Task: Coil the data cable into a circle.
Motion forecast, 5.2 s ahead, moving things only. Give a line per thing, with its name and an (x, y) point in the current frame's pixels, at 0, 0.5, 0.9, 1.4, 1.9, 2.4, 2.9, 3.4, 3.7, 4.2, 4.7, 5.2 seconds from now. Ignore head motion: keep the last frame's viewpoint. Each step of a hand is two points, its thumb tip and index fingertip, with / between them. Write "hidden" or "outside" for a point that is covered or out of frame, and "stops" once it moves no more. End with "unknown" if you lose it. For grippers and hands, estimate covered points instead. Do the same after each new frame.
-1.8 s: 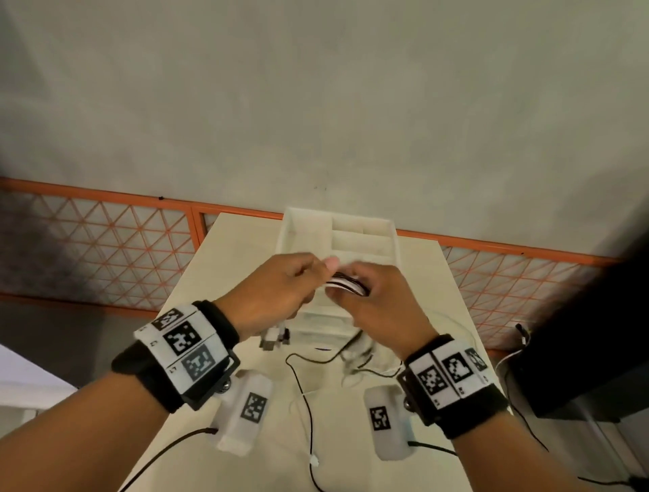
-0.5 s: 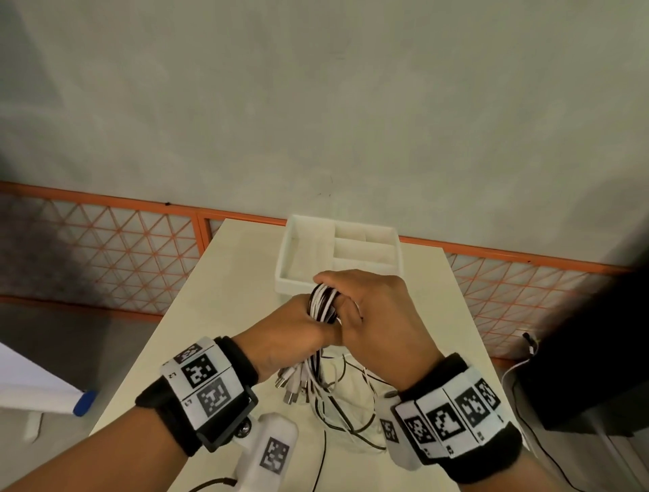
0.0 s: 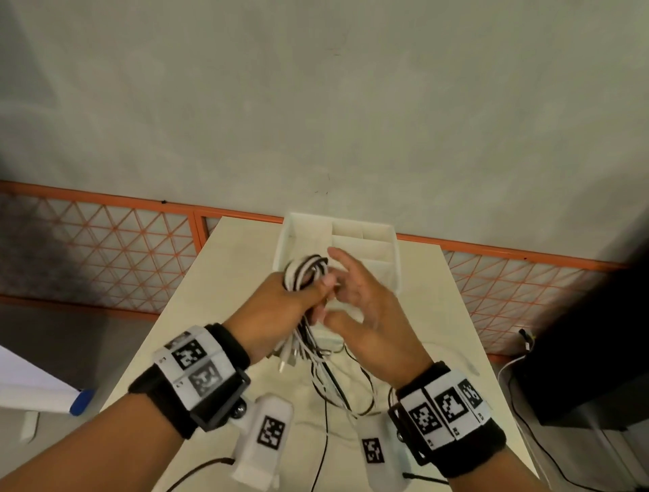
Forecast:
bundle of black and white data cables: (304, 304) (291, 316) (280, 310) (320, 330) (317, 337) (318, 334) (319, 328) (294, 324) (316, 328) (293, 300) (282, 296) (268, 281)
left hand: (334, 280)/(332, 300) (323, 279)/(315, 310) (308, 270)/(289, 295) (341, 362)/(322, 354) (353, 338)/(339, 349) (348, 343)/(342, 345) (350, 300)/(342, 333) (319, 302)/(316, 309) (332, 328)/(346, 335) (315, 279)/(318, 283) (306, 258)/(297, 282) (281, 236)/(283, 253)
right hand: (320, 309)/(322, 252) (335, 332)/(361, 360) (327, 365)/(327, 347) (327, 347)/(352, 336) (342, 319)/(354, 314) (336, 317)/(348, 307) (351, 303)/(345, 300) (318, 351)/(301, 321) (301, 293)/(309, 245) (293, 360)/(296, 315) (367, 338)/(388, 358) (361, 365)/(379, 383)

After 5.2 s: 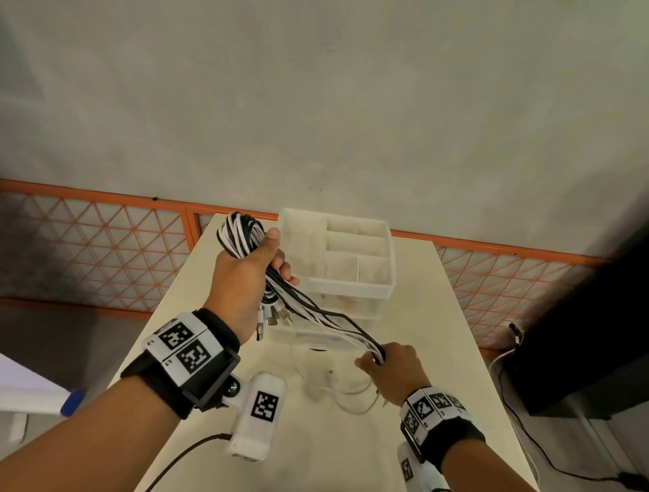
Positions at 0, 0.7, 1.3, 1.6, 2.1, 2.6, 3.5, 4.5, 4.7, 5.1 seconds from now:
bundle of black and white data cables: (264, 276) (242, 251) (282, 266) (281, 298) (337, 319) (325, 329) (320, 325) (278, 288) (296, 308) (320, 340)
left hand: (277, 231)/(280, 248) (257, 203)/(261, 217) (302, 226)/(302, 244) (313, 258)/(316, 276) (349, 332)/(337, 341) (354, 329)/(351, 323) (358, 283)/(358, 308) (293, 265)/(296, 260) (321, 298)/(328, 295) (343, 345)/(352, 319)
right hand: (357, 359)/(374, 376) (384, 380)/(373, 345) (307, 318)/(303, 315) (343, 332)/(340, 346) (362, 322)/(367, 330) (357, 314)/(369, 322) (332, 309)/(323, 328) (343, 329)/(332, 329) (335, 343)/(326, 343) (343, 318)/(328, 320)

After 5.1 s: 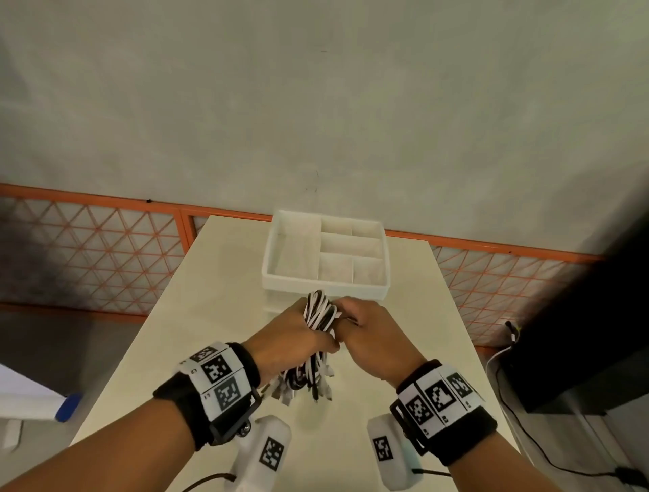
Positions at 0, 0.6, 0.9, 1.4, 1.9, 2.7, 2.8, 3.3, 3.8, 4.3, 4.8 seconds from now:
bundle of black and white data cables: (314, 343) (303, 325) (303, 321) (299, 316) (303, 314) (303, 317) (303, 322) (301, 323) (305, 323) (306, 325) (315, 323)
left hand: (338, 348)/(346, 321) (331, 290)/(338, 303) (332, 291)/(339, 295) (330, 281)/(330, 295) (333, 282)/(337, 293) (339, 291)/(338, 298) (333, 294)/(335, 303) (325, 297)/(329, 306) (326, 299)/(337, 309) (326, 309)/(334, 312) (334, 318)/(342, 317)
right hand: (338, 320)/(322, 323) (323, 302)/(320, 318) (322, 295)/(321, 313) (321, 306)/(312, 317) (319, 309)/(314, 324) (318, 318)/(312, 335) (317, 322)/(308, 337) (350, 293)/(338, 292) (319, 304)/(317, 301) (329, 310)/(320, 301) (295, 366)/(304, 295)

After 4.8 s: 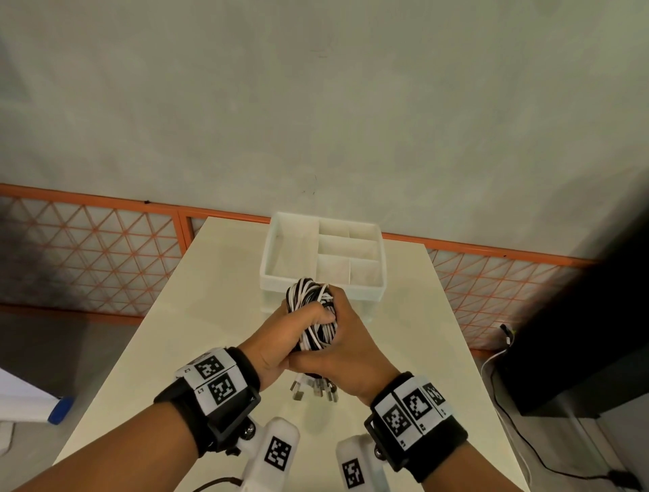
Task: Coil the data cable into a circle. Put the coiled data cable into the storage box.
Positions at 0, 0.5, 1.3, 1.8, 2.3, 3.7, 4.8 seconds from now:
bundle of black and white data cables: (312, 323) (310, 329) (339, 340) (351, 338) (335, 330) (311, 349) (320, 332)
translucent storage box drawer: (313, 320) (313, 320) (313, 320) (313, 320) (306, 340) (312, 344) (314, 339)
left hand: (331, 318)/(339, 317) (317, 335)/(324, 317) (316, 348)/(316, 337) (328, 332)/(328, 335) (291, 357)/(296, 335) (304, 351)/(303, 358) (324, 365)/(308, 331)
right hand: (292, 365)/(302, 296) (285, 372)/(312, 295) (333, 374)/(342, 320) (347, 371)/(354, 316) (334, 365)/(335, 306) (314, 375)/(295, 320) (324, 362)/(328, 357)

